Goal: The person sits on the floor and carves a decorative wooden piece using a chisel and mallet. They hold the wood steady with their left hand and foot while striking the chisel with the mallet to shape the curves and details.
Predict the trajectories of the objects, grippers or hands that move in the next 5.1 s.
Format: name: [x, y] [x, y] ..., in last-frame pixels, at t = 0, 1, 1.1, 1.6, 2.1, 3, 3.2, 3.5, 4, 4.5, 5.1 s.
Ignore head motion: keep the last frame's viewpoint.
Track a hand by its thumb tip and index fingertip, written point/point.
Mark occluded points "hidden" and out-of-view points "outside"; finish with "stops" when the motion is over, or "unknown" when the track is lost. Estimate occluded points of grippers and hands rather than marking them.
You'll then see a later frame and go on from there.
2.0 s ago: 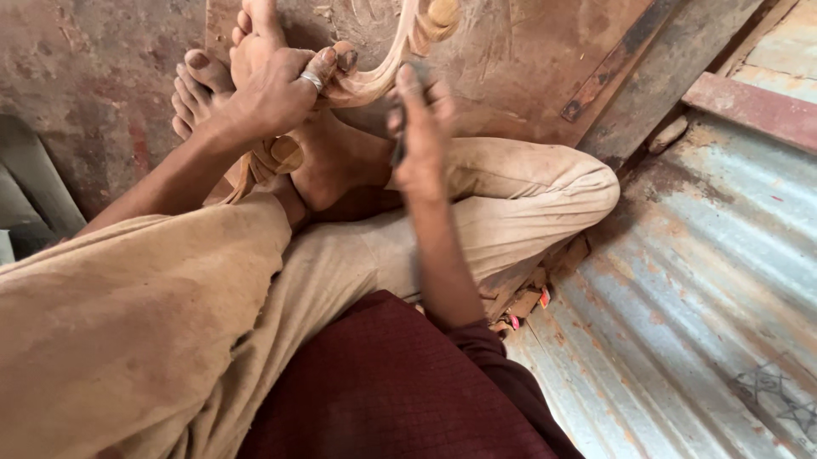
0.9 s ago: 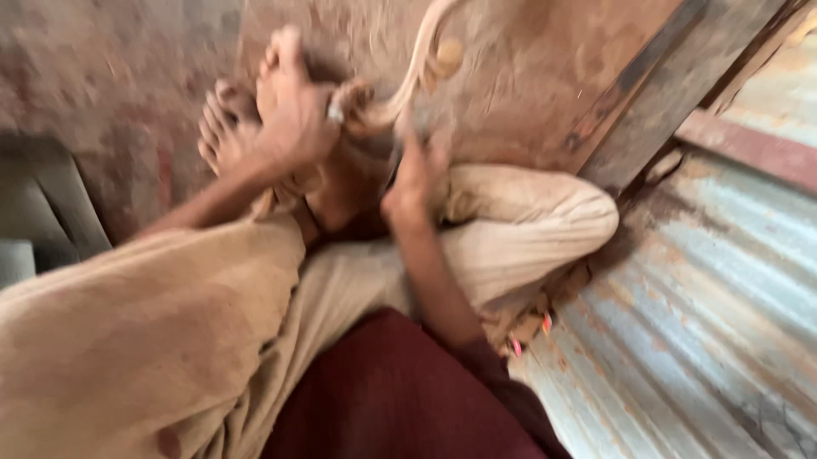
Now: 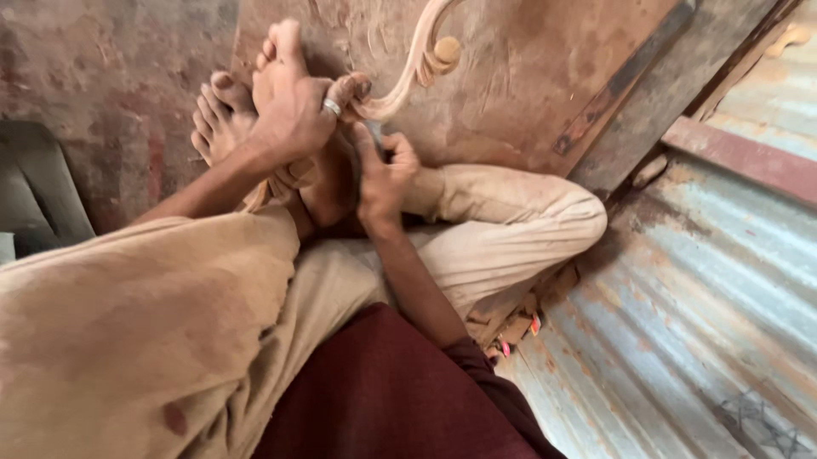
carved wooden scroll piece: [370, 110] [361, 97] [365, 94] [367, 92] [366, 94] [366, 102] [366, 114] [363, 93] [365, 94] [368, 105] [364, 106]
folded dark gray sandpaper: [371, 135] [386, 113] [369, 123] [373, 119] [373, 125] [399, 131] [385, 161] [397, 111] [402, 111] [426, 113] [402, 89]
right hand: [370, 114]/[378, 134] [371, 109]/[381, 130] [367, 111]/[379, 132] [377, 104]/[391, 129] [389, 101]/[400, 124] [402, 99]/[402, 115] [405, 105]/[407, 119] [388, 106]/[396, 125] [386, 101]/[399, 125] [407, 105]/[417, 123] [401, 101]/[417, 73]

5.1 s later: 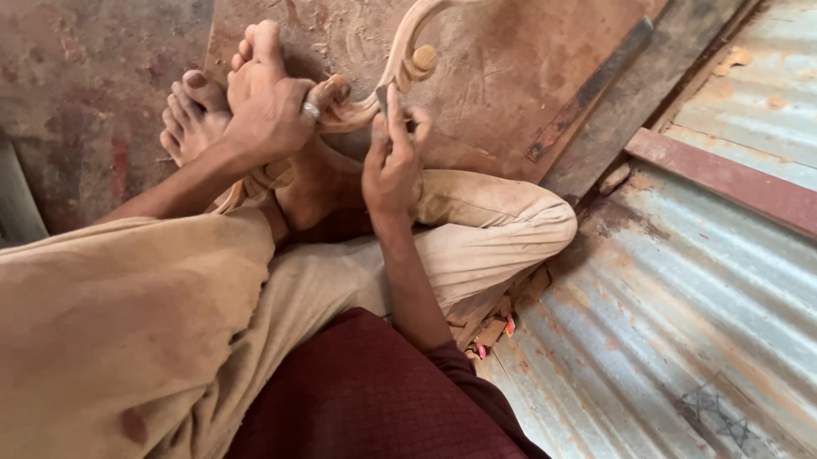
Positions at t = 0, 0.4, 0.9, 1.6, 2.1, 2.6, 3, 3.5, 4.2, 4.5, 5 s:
carved wooden scroll piece: [347, 117] [348, 101] [347, 123] [343, 116] [344, 99] [343, 111] [347, 115] [350, 113] [346, 118] [351, 108] [355, 125]
folded dark gray sandpaper: [384, 101] [394, 83] [392, 101] [387, 102] [389, 79] [388, 79] [398, 104] [409, 82] [409, 103] [444, 77] [415, 53]
left hand: [326, 90]/[310, 87] [328, 88]/[308, 89] [320, 76]/[297, 81] [325, 93]/[302, 95] [326, 82]/[303, 86] [328, 94]/[304, 96] [329, 77]/[278, 31] [336, 89]/[312, 89] [335, 96]/[315, 94] [341, 87]/[316, 84] [358, 100]/[342, 90]
right hand: [383, 112]/[398, 86] [385, 104]/[399, 74] [392, 104]/[401, 73] [390, 104]/[399, 69] [389, 115]/[392, 80] [399, 102]/[406, 67] [399, 106]/[403, 71] [416, 109]/[417, 79] [415, 115]/[418, 87] [436, 95]/[446, 73] [413, 52]/[432, 18]

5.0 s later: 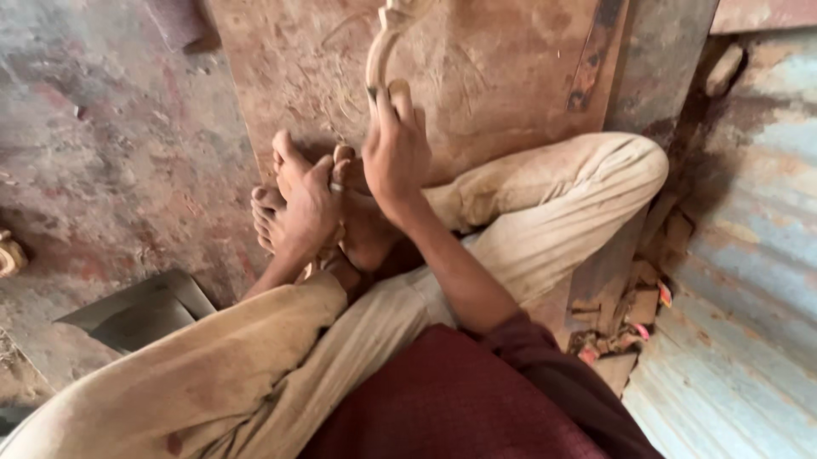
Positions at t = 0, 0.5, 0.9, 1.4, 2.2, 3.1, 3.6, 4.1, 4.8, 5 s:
carved wooden scroll piece: [351, 173] [358, 170] [356, 166] [357, 154] [357, 162] [356, 161] [357, 158] [356, 156] [359, 164] [349, 156]
folded dark gray sandpaper: [373, 94] [390, 24] [401, 102] [386, 96] [377, 123] [385, 97] [404, 118] [383, 111] [393, 94] [390, 133]
left hand: [341, 154]/[333, 151] [336, 171]/[332, 171] [335, 165]/[328, 158] [339, 159]/[328, 155] [338, 157]/[329, 150] [336, 157]/[327, 150] [336, 154]/[323, 152] [334, 156]/[322, 152] [336, 163]/[324, 162] [331, 154]/[320, 162]
right hand: [371, 95]/[372, 62] [384, 77]/[394, 46] [395, 115]/[400, 91] [390, 127]/[388, 101] [391, 123]/[385, 105] [397, 123]/[398, 97] [390, 115]/[385, 107] [401, 120]/[403, 110] [411, 125]/[406, 98] [398, 140]/[399, 125]

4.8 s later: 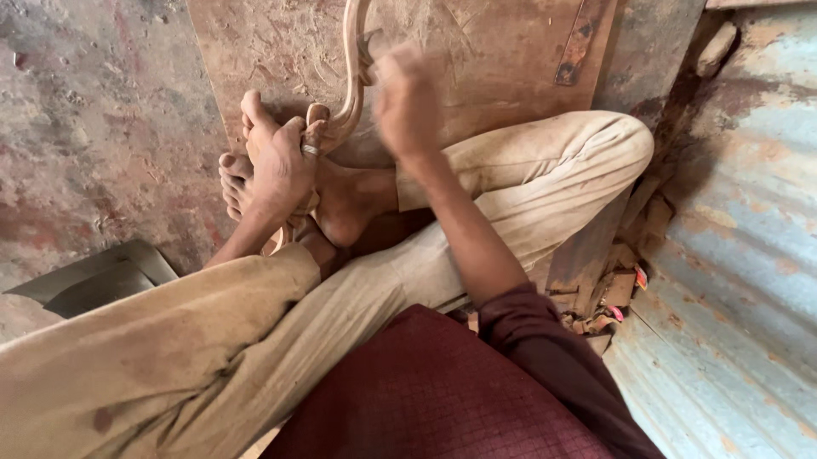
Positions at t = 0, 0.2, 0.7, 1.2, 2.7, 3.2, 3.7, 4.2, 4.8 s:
carved wooden scroll piece: [340, 129] [327, 121] [258, 132] [284, 137] [322, 119] [326, 117] [326, 123] [328, 116] [328, 125]
folded dark gray sandpaper: [371, 48] [370, 92] [367, 103] [340, 119] [351, 110] [390, 95] [377, 102] [344, 122] [339, 127]
left hand: [314, 129]/[301, 128] [308, 119]/[297, 128] [266, 108]/[217, 95] [290, 140]/[262, 121] [302, 121]/[291, 130] [304, 122]/[294, 130] [300, 125]/[293, 129] stops
right hand: [393, 84]/[386, 52] [379, 101]/[380, 84] [376, 112]/[385, 90] [325, 110]/[339, 102] [343, 127]/[353, 122] [363, 106]/[374, 95] [361, 109]/[360, 102] [356, 128]/[331, 118] [353, 136]/[335, 132]

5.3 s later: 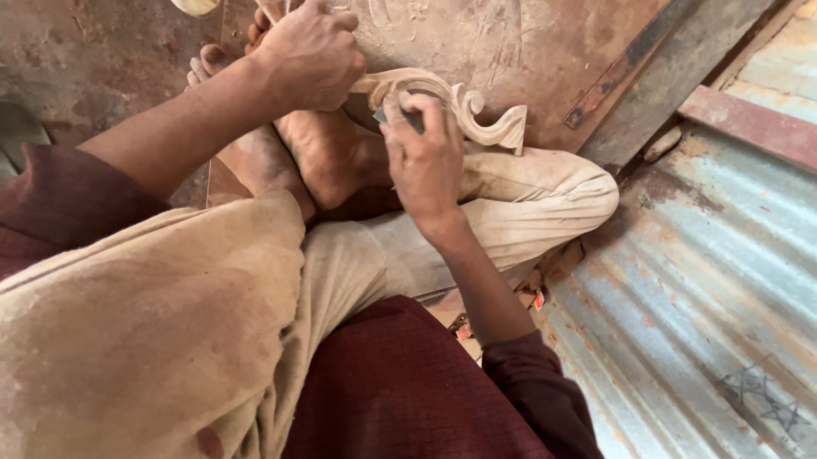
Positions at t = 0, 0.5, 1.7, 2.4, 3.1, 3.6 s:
folded dark gray sandpaper: [401, 119] [378, 98] [375, 107] [375, 100] [398, 124] [407, 109]
right hand: [393, 125]/[392, 97] [377, 109]/[387, 78] [369, 113]/[383, 76] [379, 121]/[386, 90] [409, 132]/[401, 106] [411, 108]/[395, 105]

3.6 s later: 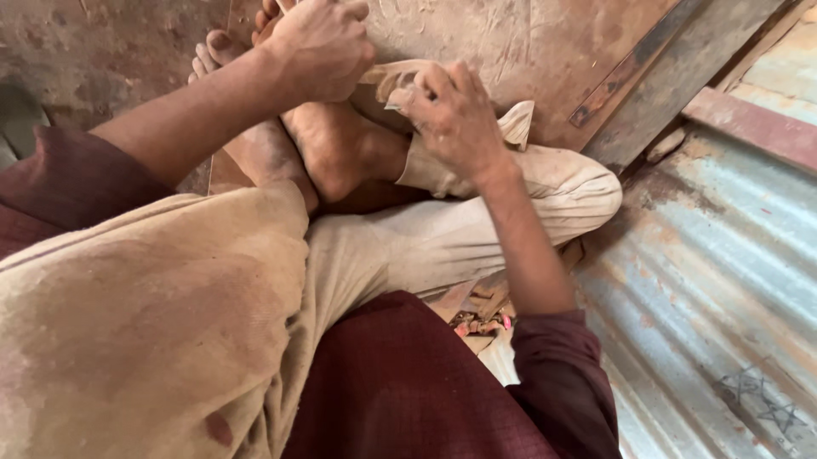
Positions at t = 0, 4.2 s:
carved wooden scroll piece: [373, 74] outside
folded dark gray sandpaper: [411, 97] outside
left hand: [346, 60]/[332, 56] [363, 31]/outside
right hand: [415, 96]/[399, 93] [398, 53]/[407, 17]

